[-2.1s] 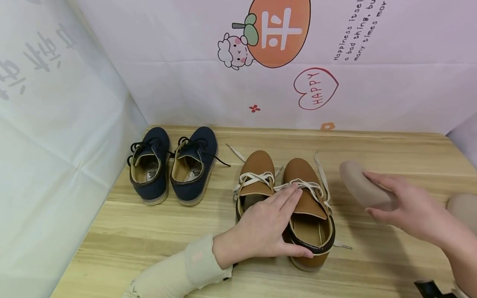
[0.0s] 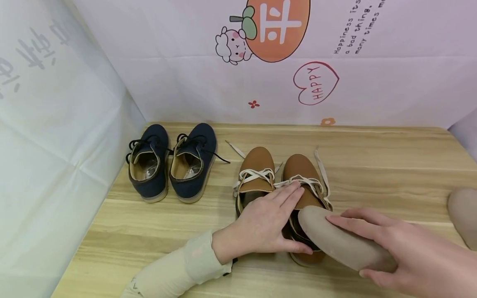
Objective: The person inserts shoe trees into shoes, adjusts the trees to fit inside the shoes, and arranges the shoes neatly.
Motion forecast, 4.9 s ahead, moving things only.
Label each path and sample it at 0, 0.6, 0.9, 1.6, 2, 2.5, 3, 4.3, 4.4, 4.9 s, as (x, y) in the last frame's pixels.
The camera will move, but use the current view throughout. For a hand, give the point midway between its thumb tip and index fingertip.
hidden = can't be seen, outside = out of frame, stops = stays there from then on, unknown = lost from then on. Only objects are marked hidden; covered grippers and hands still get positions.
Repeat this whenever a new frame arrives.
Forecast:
beige cardboard shoe tree: (343, 239) (340, 245) (339, 245) (326, 236) (323, 235) (320, 233) (322, 230) (318, 234) stops
right hand: (349, 245) (345, 252) (345, 251) (331, 243) (326, 243) (316, 235) (322, 217) (320, 209) stops

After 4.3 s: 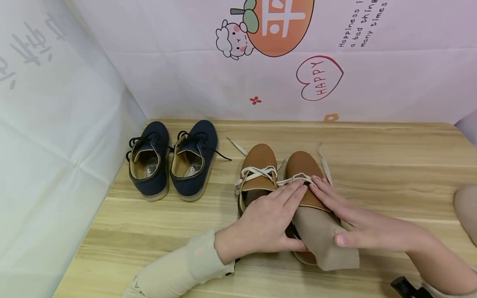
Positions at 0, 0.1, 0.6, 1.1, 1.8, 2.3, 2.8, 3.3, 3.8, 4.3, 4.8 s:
beige cardboard shoe tree: (322, 234) (322, 234) (320, 232) (317, 229) (314, 225) (314, 225) (313, 222) (313, 221) (313, 220) stops

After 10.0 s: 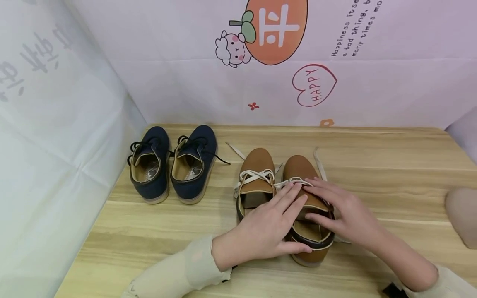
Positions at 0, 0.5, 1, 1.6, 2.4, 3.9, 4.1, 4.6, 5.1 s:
beige cardboard shoe tree: (306, 214) (306, 214) (306, 214) (304, 209) (305, 207) (328, 193) (330, 191) (335, 186) (340, 182)
brown leather shoe: (309, 205) (307, 208) (307, 208) (304, 203) (305, 202) (328, 189) (329, 187) (335, 183) (339, 179)
brown leather shoe: (256, 193) (256, 193) (257, 197) (262, 198) (267, 196) (290, 183) (292, 182) (297, 178) (301, 174)
left hand: (312, 221) (271, 203) (248, 197) (254, 197) (260, 195) (286, 181) (288, 180) unknown
right hand: (310, 202) (329, 205) (326, 218) (321, 211) (323, 208) (346, 196) (347, 194) (352, 189) (357, 185)

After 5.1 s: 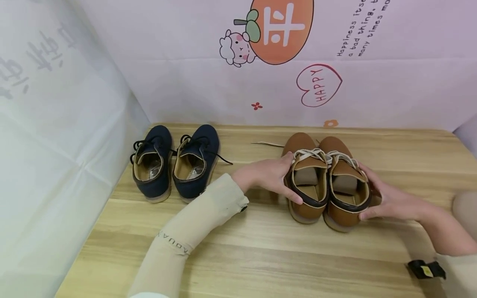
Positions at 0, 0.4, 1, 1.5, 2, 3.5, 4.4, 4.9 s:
beige cardboard shoe tree: (344, 184) (348, 182) (356, 176) (363, 170) (367, 167) (372, 164) stops
brown leather shoe: (344, 180) (347, 178) (354, 173) (361, 168) (364, 164) (371, 161) stops
brown leather shoe: (305, 175) (309, 173) (316, 168) (324, 163) (327, 160) stops
left hand: (302, 175) (307, 171) (315, 166) (324, 161) (327, 158) (318, 159) (243, 169) (194, 159)
right hand: (362, 187) (367, 183) (376, 177) (382, 171) (385, 166) (393, 166) (366, 152) (319, 148)

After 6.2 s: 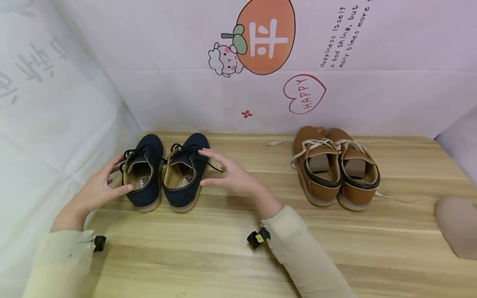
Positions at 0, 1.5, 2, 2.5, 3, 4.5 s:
navy blue shoe: (144, 171) (155, 169) (156, 171) (160, 172) (166, 174) (187, 177)
navy blue shoe: (186, 171) hidden (187, 173) (192, 173) (198, 174) hidden
left hand: (133, 168) (152, 170) (154, 171) (159, 172) (167, 174) (191, 179)

